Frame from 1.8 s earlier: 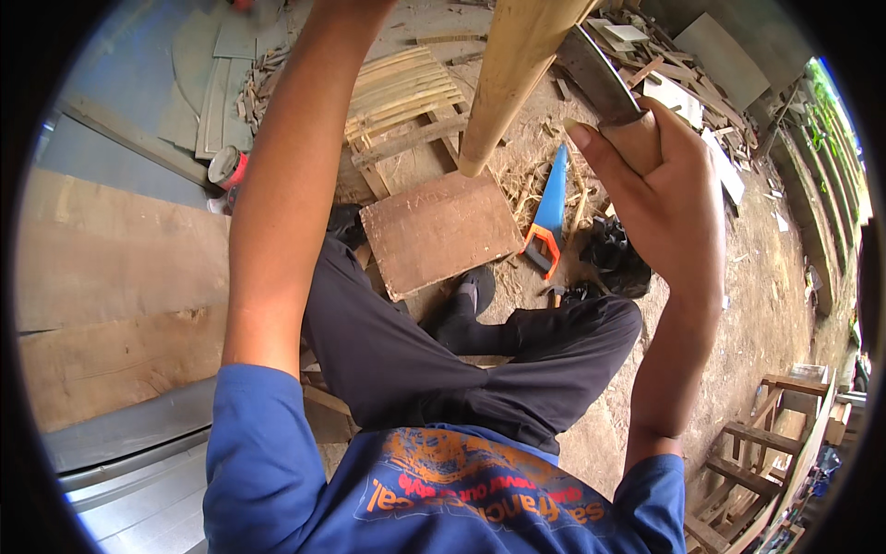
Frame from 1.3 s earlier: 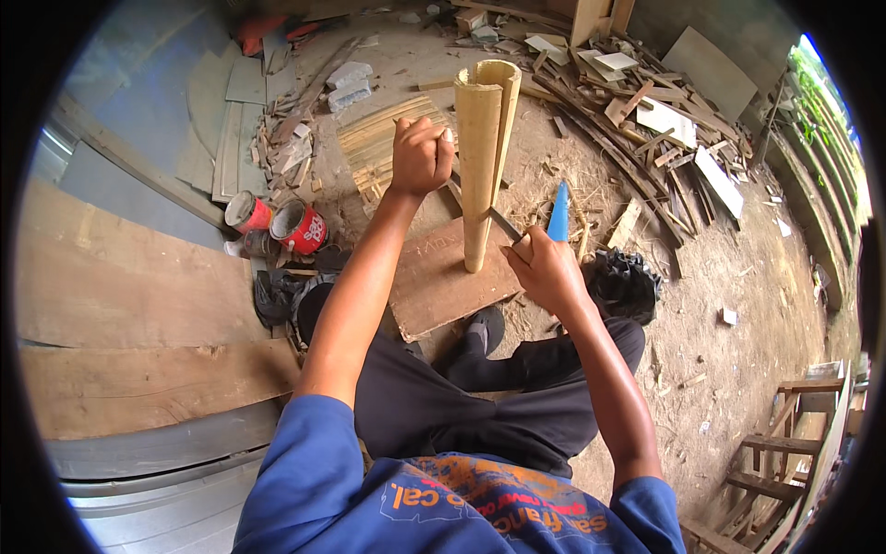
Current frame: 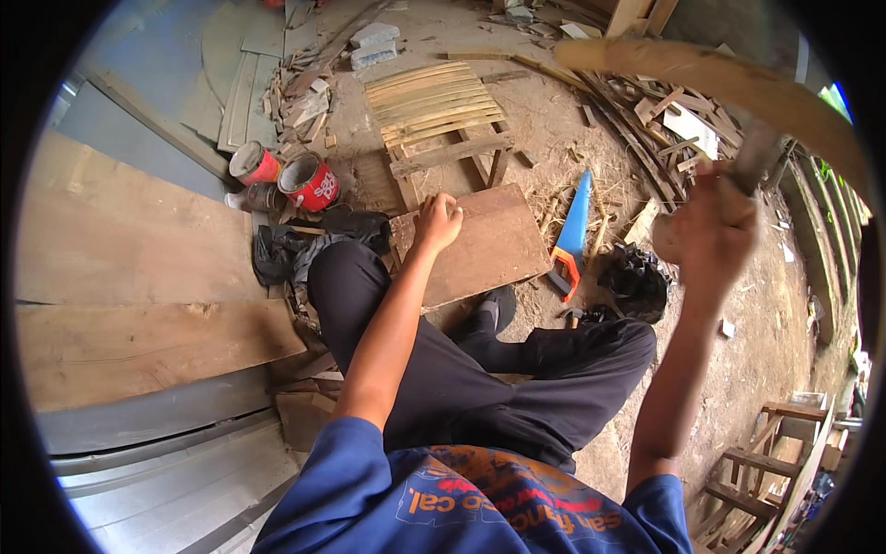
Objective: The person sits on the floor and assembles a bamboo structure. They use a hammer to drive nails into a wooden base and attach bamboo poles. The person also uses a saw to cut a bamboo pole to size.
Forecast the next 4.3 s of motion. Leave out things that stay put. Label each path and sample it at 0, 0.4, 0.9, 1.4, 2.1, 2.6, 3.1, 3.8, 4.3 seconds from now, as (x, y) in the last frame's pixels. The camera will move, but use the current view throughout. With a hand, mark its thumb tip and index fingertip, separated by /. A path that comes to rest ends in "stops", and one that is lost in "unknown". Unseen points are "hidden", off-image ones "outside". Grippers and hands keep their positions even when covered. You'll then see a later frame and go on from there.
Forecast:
split bamboo pole: (720, 80) (609, 154) (719, 77) (601, 144) (607, 151) (730, 95) (612, 153) stops
machete with wooden handle: (759, 150) (565, 203) (750, 145) (557, 214) (552, 220) (753, 175) (553, 232) (556, 231) (537, 259)
left hand: (450, 209)/(443, 199) (440, 205)/(433, 196) (437, 205)/(430, 199) (447, 194)/(439, 188) (451, 201)/(443, 196) (450, 202)/(443, 197) (441, 203)/(434, 198) (443, 196)/(435, 193) (635, 174)/(614, 136)
right hand: (681, 173)/(684, 176) (572, 262)/(577, 255) (663, 182)/(679, 175) (559, 261)/(566, 254) (551, 274)/(560, 259) (664, 193)/(675, 186) (549, 278)/(557, 269) (546, 275)/(555, 263) (524, 287)/(527, 287)

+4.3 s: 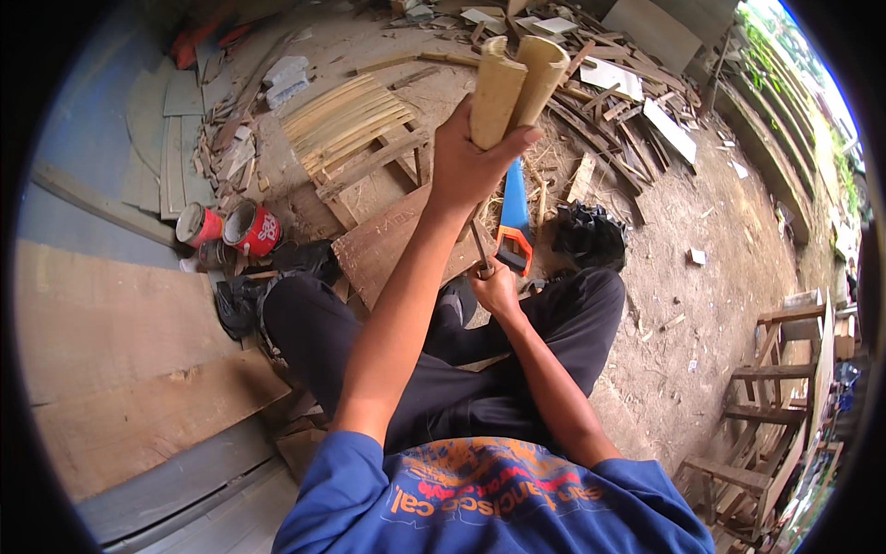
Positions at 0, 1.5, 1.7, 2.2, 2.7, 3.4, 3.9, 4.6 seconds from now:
split bamboo pole: (504, 118) (339, 162) (348, 157) (395, 181) (368, 116) (382, 123) (445, 108) (449, 103)
machete with wooden handle: (480, 242) (400, 231) (387, 224) (421, 235) (412, 206) (418, 212) (422, 218) (425, 210)
claw hammer: (534, 288) (534, 288) (532, 290) (529, 294) (534, 282) (507, 178) (501, 122) (485, 141)
left hand: (533, 129)/(506, 100) (412, 256)/(412, 260) (391, 247)/(394, 255) (416, 258)/(413, 266) (399, 229)/(395, 235) (417, 228)/(409, 240) (424, 226)/(414, 242) (424, 217)/(412, 230)
right hand: (474, 272)/(478, 272) (412, 300)/(431, 266) (495, 262)/(500, 264) (518, 308)/(520, 305) (526, 291)/(536, 292) (503, 199)/(510, 182) (500, 150)/(505, 144) (494, 165)/(500, 160)

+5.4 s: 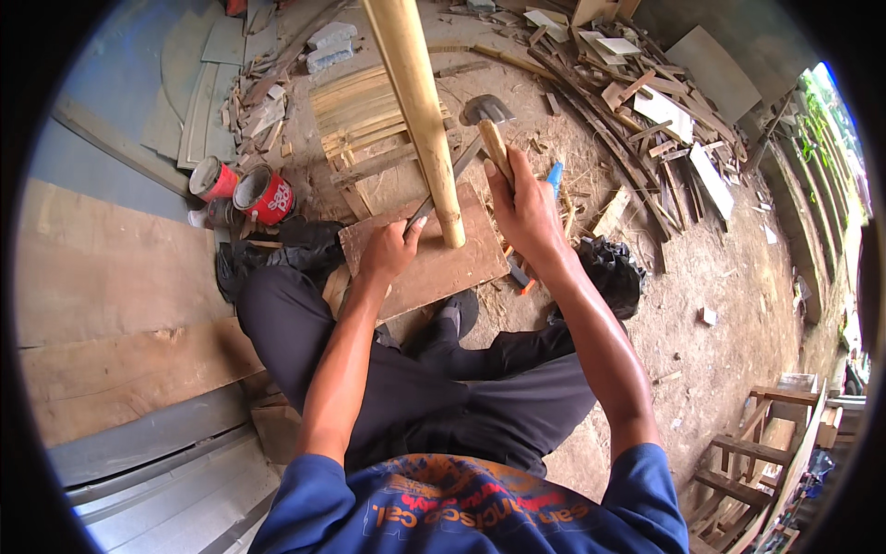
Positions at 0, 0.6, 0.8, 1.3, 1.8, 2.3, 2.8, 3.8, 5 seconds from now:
split bamboo pole: (419, 111) (455, 114) (449, 103) (490, 115) (437, 106) (441, 108) (485, 121) (472, 119) (422, 111)
machete with wooden handle: (425, 208) (436, 219) (435, 218) (442, 230) (433, 219) (428, 222) (433, 237) (430, 232) (424, 224)
claw hammer: (494, 145) (505, 159) (525, 169) (538, 151) (494, 178) (505, 203) (503, 204) (487, 201) (507, 217)
left hand: (424, 221)/(410, 234) (433, 229)/(419, 244) (430, 229)/(417, 241) (438, 242)/(425, 254) (430, 233)/(416, 243) (425, 240)/(407, 249) (430, 245)/(409, 256) (428, 245)/(409, 256) (420, 236)/(399, 245)
right hand: (494, 173)/(505, 155) (503, 183)/(515, 182) (519, 194)/(532, 193) (523, 190)/(532, 181) (501, 204)/(509, 196) (503, 229)/(506, 214) (500, 230)/(509, 242) (493, 224)/(508, 233) (505, 237)/(516, 252)

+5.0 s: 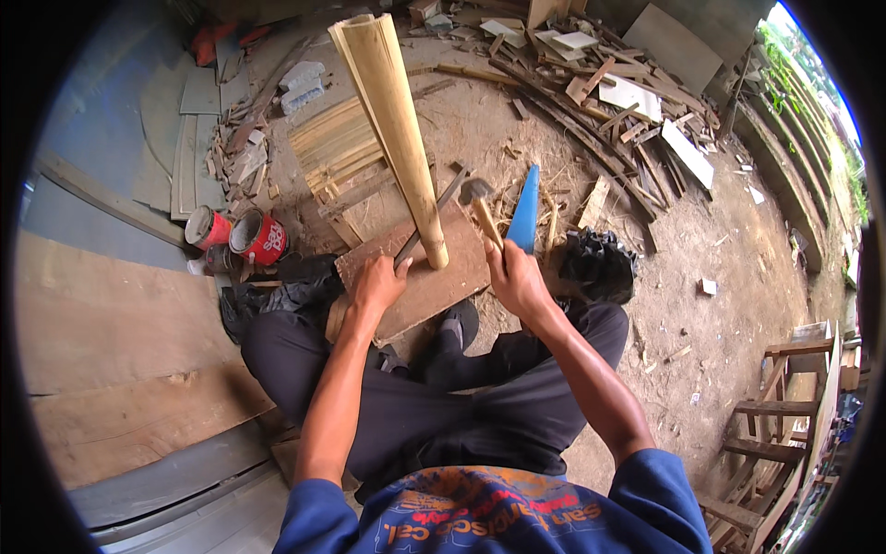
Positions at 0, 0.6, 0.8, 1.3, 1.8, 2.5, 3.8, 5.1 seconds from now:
split bamboo pole: (395, 136) (435, 126) (404, 126) (428, 139) (409, 129) (424, 136) (438, 131) (427, 125)
claw hammer: (486, 220) (486, 225) (500, 216) (530, 143) (491, 194) (478, 206) (484, 211) (490, 213)
right hand: (488, 240)/(502, 253) (493, 242)/(503, 255) (497, 239)/(501, 258) (507, 191)/(497, 200) (491, 233)/(492, 245) (481, 239)/(490, 255) (492, 242)/(500, 260) (506, 228)/(504, 244)

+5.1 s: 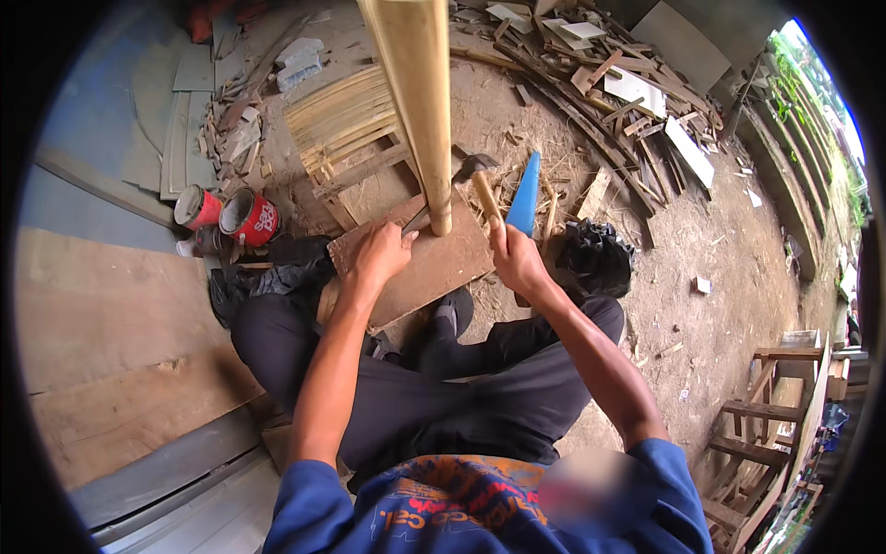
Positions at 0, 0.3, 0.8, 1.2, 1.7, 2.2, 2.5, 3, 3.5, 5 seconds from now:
split bamboo pole: (421, 104) (422, 97) (452, 95) (475, 93) (489, 92) (454, 91) (450, 98) (434, 116) (436, 115) (371, 112)
machete with wooden handle: (418, 217) (412, 198) (412, 220) (414, 224) (419, 217) (416, 217) (404, 219) (390, 225) (393, 227) (386, 219)
claw hammer: (486, 197) (500, 211) (439, 230) (441, 228) (459, 220) (450, 225) (480, 233) (527, 174) (477, 210) (469, 210)
left hand: (409, 236)/(391, 246) (413, 221)/(392, 217) (405, 258)/(385, 243) (407, 257)/(383, 250) (411, 255)/(387, 253) (407, 249)/(387, 248) (390, 251)/(374, 239) (370, 262)/(355, 241) (368, 258)/(355, 239) (363, 252)/(352, 240)
right hand: (503, 213)/(499, 229) (492, 245)/(495, 256) (451, 261)/(465, 266) (453, 256)/(468, 270) (463, 255)/(468, 260) (464, 259)/(470, 276) (483, 276)/(482, 284) (506, 229)/(497, 234) (485, 241)/(489, 252) (482, 225)/(488, 242)

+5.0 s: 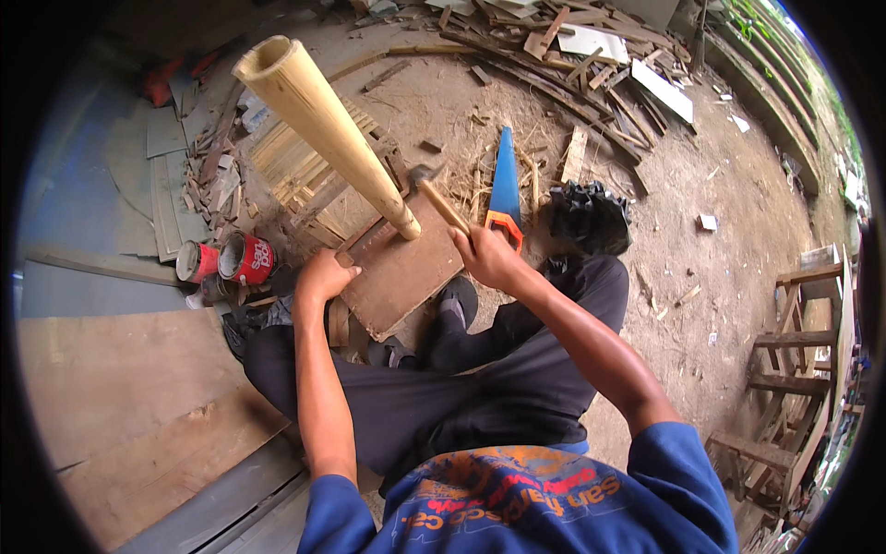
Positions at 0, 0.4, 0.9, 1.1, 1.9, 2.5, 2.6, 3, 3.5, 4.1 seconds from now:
split bamboo pole: (332, 136) (347, 124) (346, 134) (326, 139) (335, 126) (403, 98) (387, 109) (416, 82) (456, 88) (418, 72)
machete with wooden handle: (371, 233) (366, 232) (357, 243) (359, 242) (366, 232) (378, 226) (372, 221) (388, 215) (398, 228) (397, 218)
claw hammer: (443, 206) (406, 233) (392, 248) (379, 249) (397, 234) (404, 224) (393, 218) (424, 201) (408, 207) (433, 215)
left hand: (355, 269)/(344, 260) (357, 268)/(345, 255) (362, 276)/(347, 264) (362, 272)/(346, 260) (367, 257)/(352, 248) (367, 255)/(360, 247) (367, 253)/(360, 250) (373, 252)/(366, 249) (377, 251)/(373, 249) (383, 243)/(378, 245)
right hand: (458, 219)/(470, 234) (426, 274)/(443, 280) (407, 280)/(433, 288) (403, 279)/(429, 286) (416, 260)/(437, 265) (417, 251)/(439, 257) (412, 250)/(436, 259) (427, 241)/(447, 249) (421, 237)/(444, 248) (449, 241)/(463, 243)

